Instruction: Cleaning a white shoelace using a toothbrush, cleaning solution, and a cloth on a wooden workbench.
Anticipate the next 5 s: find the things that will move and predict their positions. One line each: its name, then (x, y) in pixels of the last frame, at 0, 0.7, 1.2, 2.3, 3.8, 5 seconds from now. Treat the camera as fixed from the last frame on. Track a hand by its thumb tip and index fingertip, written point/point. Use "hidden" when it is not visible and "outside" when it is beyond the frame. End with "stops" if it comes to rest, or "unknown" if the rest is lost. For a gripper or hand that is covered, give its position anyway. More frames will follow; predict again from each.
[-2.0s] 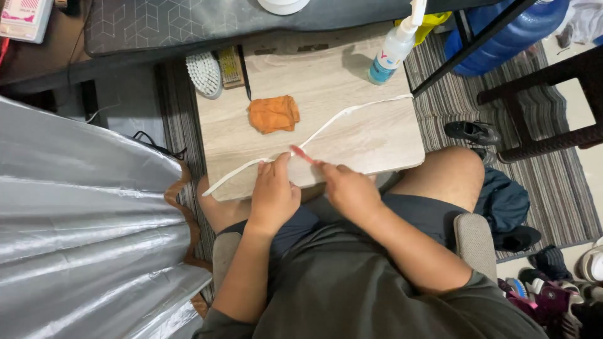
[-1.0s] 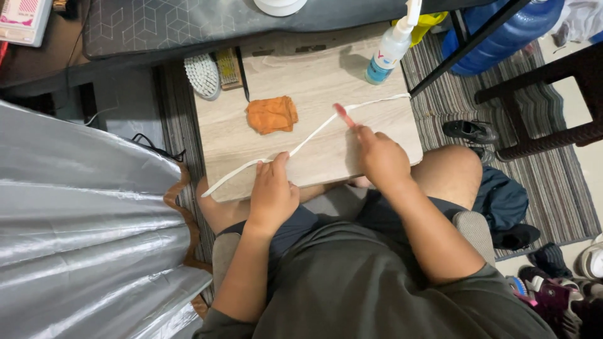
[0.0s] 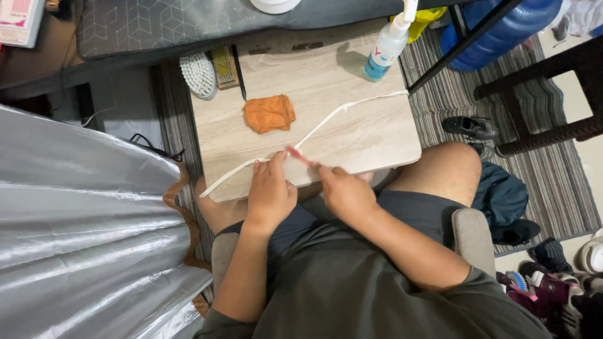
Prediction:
red toothbrush: (310, 164) (314, 159) (313, 158) (341, 137) (342, 133) (338, 137)
right hand: (324, 183)/(322, 173) (331, 180)/(324, 162) (330, 182)/(320, 163) (350, 152)/(349, 148) (353, 146)/(350, 137) (346, 150)/(344, 142)

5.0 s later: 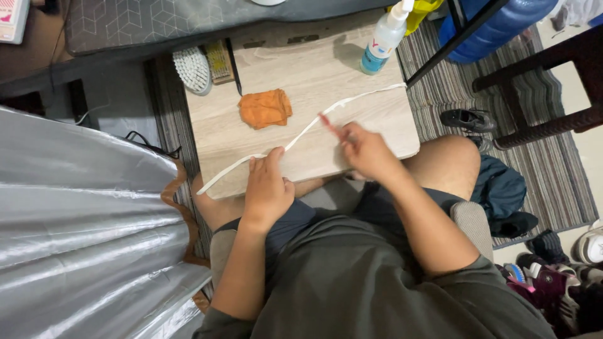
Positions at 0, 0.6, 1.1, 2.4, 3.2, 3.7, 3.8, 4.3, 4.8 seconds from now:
red toothbrush: (336, 133) (328, 137) (309, 164) (305, 167) (311, 157) (307, 161) (305, 162) (331, 130) (345, 123)
right hand: (345, 145)/(343, 138) (337, 150)/(334, 143) (319, 174)/(315, 166) (317, 176)/(313, 170) (322, 168)/(318, 162) (320, 170)/(316, 166) (315, 172)/(313, 165) (343, 143)/(337, 138) (353, 135)/(351, 129)

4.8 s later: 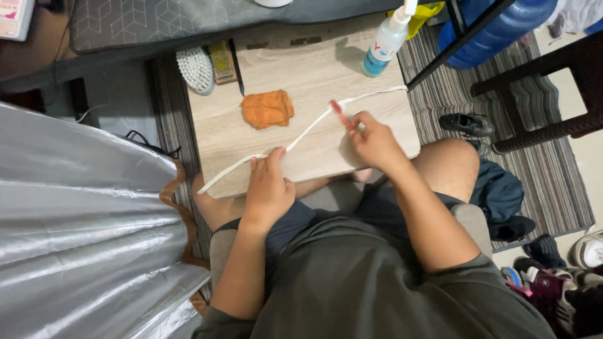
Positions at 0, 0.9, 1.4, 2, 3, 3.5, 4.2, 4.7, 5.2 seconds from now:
red toothbrush: (347, 123) (340, 99) (301, 66) (308, 74) stops
orange cloth: (267, 108) (267, 108) (267, 108) (245, 121) (282, 168) (272, 176) (331, 140) (326, 137) (305, 154)
white shoelace: (301, 135) (301, 135) (297, 141) (279, 157) (270, 170) (323, 152) (304, 144) (304, 152) (291, 154)
left hand: (285, 183)/(282, 150) (286, 183)/(282, 149) (237, 180)/(238, 168) (213, 152)/(188, 141) (198, 152)/(176, 148) (245, 142)/(222, 127) stops
right hand: (354, 135)/(352, 129) (349, 111)/(346, 99) (313, 79)/(307, 72) (260, 126)/(249, 120) (296, 177)/(279, 165) (282, 181)/(269, 175) (350, 142)/(331, 138) (343, 144)/(321, 130) (318, 156)/(304, 153)

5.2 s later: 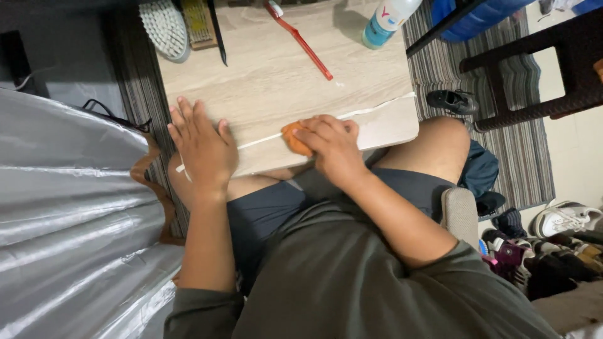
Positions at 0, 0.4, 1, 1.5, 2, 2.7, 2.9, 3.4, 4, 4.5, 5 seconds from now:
orange cloth: (297, 137) (354, 116) (387, 126) (365, 137) (336, 129) (283, 128) (279, 132) (297, 126) (357, 104) (286, 133) (340, 110)
white shoelace: (280, 136) (296, 128) (297, 129) (300, 133) (298, 132) (325, 122) (318, 124) (284, 135) (301, 130) (318, 123) (300, 131)
left hand: (225, 123)/(199, 104) (223, 123)/(198, 105) (260, 135)/(248, 125) (291, 139)/(287, 138) (254, 145)/(251, 137) (267, 144)/(263, 142) (270, 146)/(263, 144) (268, 148)/(260, 145) (268, 147)/(260, 144) (269, 149)/(261, 146) (265, 151)/(259, 149)
right hand: (311, 140)/(295, 136) (370, 118)/(353, 112) (396, 127)/(405, 107) (360, 148)/(367, 129) (335, 146)/(337, 122) (285, 140)/(288, 127) (283, 146)/(287, 131) (302, 135)/(306, 127) (359, 114)/(369, 110) (291, 141)/(299, 138) (341, 117)/(350, 114)

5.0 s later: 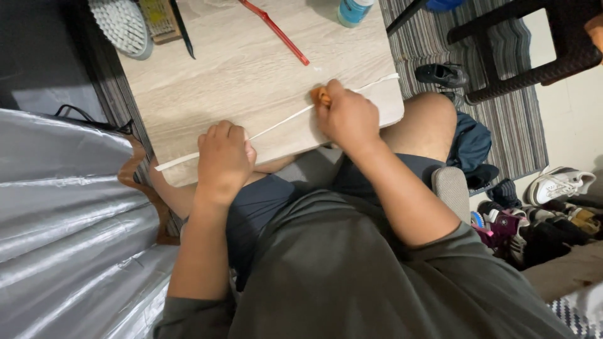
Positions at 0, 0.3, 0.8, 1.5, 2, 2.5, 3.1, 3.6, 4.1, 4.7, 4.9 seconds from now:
orange cloth: (321, 96) (346, 86) (407, 99) (365, 130) (314, 170) (260, 172) (284, 163) (298, 156) (297, 159) (294, 155) (294, 155)
left hand: (246, 147)/(240, 145) (249, 147)/(241, 144) (246, 150)/(239, 138) (222, 155)/(216, 155) (176, 166)/(149, 145) (167, 164)/(164, 186) (150, 169)/(152, 193) (146, 172)/(149, 197) (271, 149)/(270, 133) (286, 148)/(278, 124) (285, 148)/(278, 127)
right hand: (323, 105)/(332, 101) (347, 92)/(358, 91) (404, 88)/(412, 86) (362, 127)/(367, 118) (318, 176)/(307, 126) (260, 186)/(252, 143) (284, 175)/(282, 131) (297, 166)/(295, 124) stops

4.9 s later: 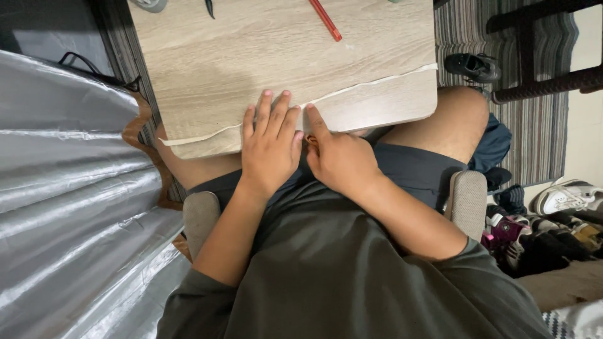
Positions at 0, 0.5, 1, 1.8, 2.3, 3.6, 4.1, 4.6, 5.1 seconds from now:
orange cloth: (311, 140) (317, 138) (320, 135) (338, 133) (353, 129) (302, 103) (388, 68) (324, 99) (333, 96)
white shoelace: (302, 105) (304, 107) (306, 110) (307, 110) (306, 110) (337, 94) (306, 105) stops
left hand: (302, 131)/(297, 107) (302, 130)/(297, 109) (300, 131)/(297, 112) (300, 131)/(297, 113) (298, 131)/(296, 113) (294, 142)/(293, 108) stops
right hand: (311, 153)/(313, 108) (317, 150)/(317, 106) (320, 145)/(322, 98) (337, 143)/(342, 98) (350, 138)/(356, 102) (303, 118)/(309, 108) (386, 82)/(394, 75) (326, 116)/(327, 94) (333, 110)/(331, 91)

